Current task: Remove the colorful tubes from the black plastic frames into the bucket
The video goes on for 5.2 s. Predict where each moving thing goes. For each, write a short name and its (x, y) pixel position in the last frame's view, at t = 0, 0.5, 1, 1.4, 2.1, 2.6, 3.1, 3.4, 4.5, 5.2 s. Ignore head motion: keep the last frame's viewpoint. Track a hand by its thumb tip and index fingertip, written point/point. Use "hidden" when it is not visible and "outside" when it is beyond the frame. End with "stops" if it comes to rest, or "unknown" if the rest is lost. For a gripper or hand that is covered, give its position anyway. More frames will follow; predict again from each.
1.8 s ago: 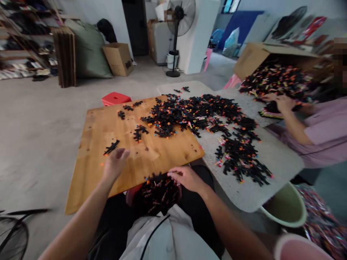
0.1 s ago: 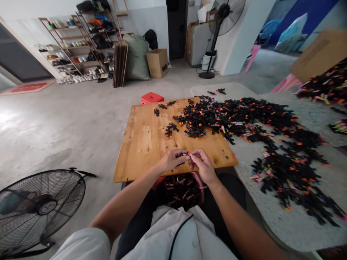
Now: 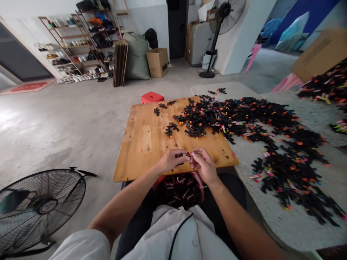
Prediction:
black plastic toy gun frame: (182, 155) (183, 159) (182, 160) (183, 160) (186, 170) hidden hidden hidden hidden hidden
pink tube: (191, 157) (194, 157) (194, 161) (195, 161) (193, 173) hidden hidden hidden hidden hidden
black plastic toy gun frame: (169, 131) (169, 131) (169, 131) (169, 131) (169, 131) (169, 131) (170, 130) (166, 134) (187, 149) (188, 151)
pink tube: hidden hidden hidden hidden hidden hidden hidden (249, 147) (205, 154) (199, 152)
left hand: (190, 158)/(190, 158) (189, 162)/(191, 161) (189, 165)/(190, 165) (191, 165)/(193, 165) (191, 175)/(189, 177) (179, 151)/(179, 152) (175, 136)/(171, 134) (172, 135)/(170, 136) (191, 151)/(191, 153) (193, 151)/(195, 154)
right hand: (194, 154)/(194, 154) (194, 156)/(192, 156) (194, 163)/(192, 162) (196, 161)/(195, 161) (193, 174)/(191, 175) (243, 154)/(239, 157) (257, 151)/(260, 153) (248, 148)/(252, 145) (207, 148)/(207, 149) (205, 152)/(201, 152)

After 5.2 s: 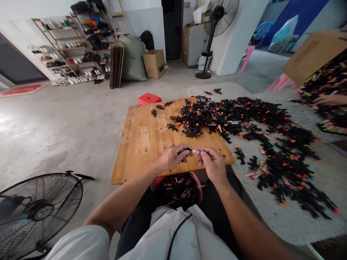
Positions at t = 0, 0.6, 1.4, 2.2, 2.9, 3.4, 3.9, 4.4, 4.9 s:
black plastic toy gun frame: (185, 151) (185, 158) (181, 169) hidden hidden hidden hidden hidden hidden
pink tube: (196, 152) (196, 156) (188, 168) hidden hidden hidden hidden hidden hidden
black plastic toy gun frame: hidden hidden hidden (190, 134) (173, 133) (188, 140) (183, 141) stops
pink tube: hidden hidden hidden hidden hidden (208, 149) (203, 146) (199, 148) (199, 150)
left hand: (190, 151)/(192, 154) (193, 159)/(191, 166) (188, 173)/(182, 176) (187, 140)/(189, 136) (176, 132)/(178, 134) (192, 141)/(192, 140) (193, 145)/(190, 143) (193, 146)/(190, 144) (194, 148)/(192, 147)
right hand: (201, 152)/(198, 152) (198, 153)/(194, 154) (194, 162)/(192, 165) (250, 153)/(248, 153) unknown

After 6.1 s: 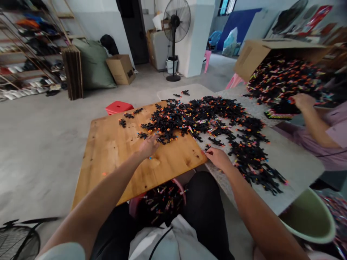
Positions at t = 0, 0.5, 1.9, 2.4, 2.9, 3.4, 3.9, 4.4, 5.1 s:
black plastic toy gun frame: (161, 140) (159, 146) (162, 165) (162, 168) hidden hidden hidden hidden hidden
pink tube: hidden (206, 151) (170, 162) (169, 169) hidden hidden hidden hidden hidden
black plastic toy gun frame: (143, 136) (143, 136) (143, 136) (143, 136) (143, 136) (144, 142) (145, 150) (163, 162) (163, 168)
pink tube: hidden hidden hidden hidden hidden (217, 169) (216, 158) (175, 161) (175, 165)
left hand: (157, 145)/(160, 138) (156, 149)/(158, 146) (168, 170)/(168, 169) (169, 174)/(169, 174) (160, 166)/(161, 166) unknown
right hand: (206, 153)/(206, 155) (203, 154)/(204, 154) (170, 162)/(169, 163) (171, 169)/(168, 169) (217, 157)/(212, 157) (221, 169)/(219, 169) (212, 162)/(214, 162) (176, 162)/(175, 161) (175, 164)/(175, 165)

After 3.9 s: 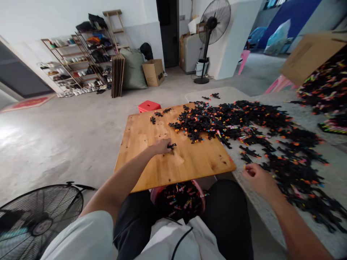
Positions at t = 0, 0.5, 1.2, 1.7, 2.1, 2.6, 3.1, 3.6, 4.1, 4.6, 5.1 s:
black plastic toy gun frame: (171, 146) (191, 160) (193, 164) (190, 170) (194, 165) (194, 169) (183, 181) hidden hidden hidden hidden
pink tube: (247, 168) (202, 161) (203, 165) (204, 166) (204, 165) (202, 168) (192, 182) hidden hidden hidden hidden
black plastic toy gun frame: hidden hidden hidden hidden hidden hidden hidden (250, 162) (248, 162) (237, 159) (225, 168)
pink tube: hidden hidden hidden hidden hidden hidden hidden (260, 178) (268, 198) (254, 176) (246, 170)
left hand: (171, 152)/(171, 146) (192, 167)/(197, 163) (201, 168)/(200, 172) (202, 169)/(201, 174) (202, 168)/(201, 172) (201, 174)/(199, 177) (191, 184)/(187, 186) (228, 177)/(230, 178) (245, 163)/(246, 161) (244, 154)/(238, 158) (232, 179)/(235, 172)
right hand: (242, 171)/(245, 171) (204, 161)/(202, 161) (204, 163)/(203, 164) (206, 161)/(204, 164) (206, 159)/(206, 166) (204, 162)/(205, 169) (221, 173)/(218, 178) (258, 183)/(257, 183) (269, 199)/(270, 201) (258, 179)/(252, 175) (250, 172)/(246, 170)

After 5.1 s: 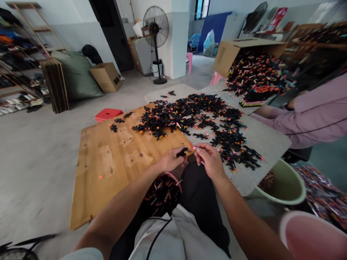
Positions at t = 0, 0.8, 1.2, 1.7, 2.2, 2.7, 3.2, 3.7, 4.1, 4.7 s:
black plastic toy gun frame: (182, 152) (184, 154) (184, 157) (174, 180) hidden hidden hidden hidden hidden hidden
pink tube: (195, 148) (192, 153) (192, 156) (184, 179) hidden hidden hidden hidden hidden hidden
black plastic toy gun frame: (201, 136) (201, 136) (201, 136) (201, 136) (201, 136) (200, 151) (202, 148) (206, 151) (204, 154) (202, 154)
pink tube: hidden hidden hidden hidden hidden hidden (214, 160) (222, 149) (214, 150) (212, 151)
left hand: (188, 159)/(190, 153) (189, 157)/(187, 163) (191, 160)/(183, 168) (179, 185)/(175, 189) (194, 163)/(195, 162) (202, 145)/(197, 146) (207, 152)/(205, 146) (209, 155)/(211, 151) (214, 159)/(209, 154) (214, 161)/(207, 153)
right hand: (196, 148)/(195, 148) (194, 154)/(192, 154) (193, 156)/(191, 156) (199, 162)/(196, 161) (216, 143)/(219, 146) (207, 153)/(208, 152) (214, 161)/(213, 160) (225, 147)/(226, 148) (219, 150)/(221, 150) (216, 150)/(219, 151)

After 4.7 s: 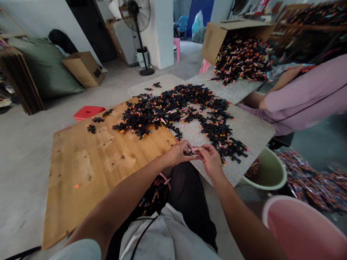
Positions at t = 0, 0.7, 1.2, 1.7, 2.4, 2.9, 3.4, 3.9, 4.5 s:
pink tube: (195, 149) (194, 152) (191, 155) hidden hidden hidden hidden hidden hidden
black plastic toy gun frame: (178, 134) (178, 134) (178, 134) (178, 134) (184, 132) (187, 141) (183, 146) (184, 145) (182, 149)
pink tube: hidden hidden hidden (182, 125) (202, 142) (195, 138) (191, 143) (191, 143) (188, 148)
left hand: (198, 159)/(191, 150) (191, 158)/(189, 155) (189, 160)/(188, 159) unknown
right hand: (199, 148)/(203, 148) (196, 150)/(200, 150) (194, 155)/(195, 156) (182, 127)/(185, 126) (201, 144)/(200, 143) (196, 139)/(194, 139) (191, 143)/(189, 146) (192, 140)/(190, 145) (189, 146)/(188, 152)

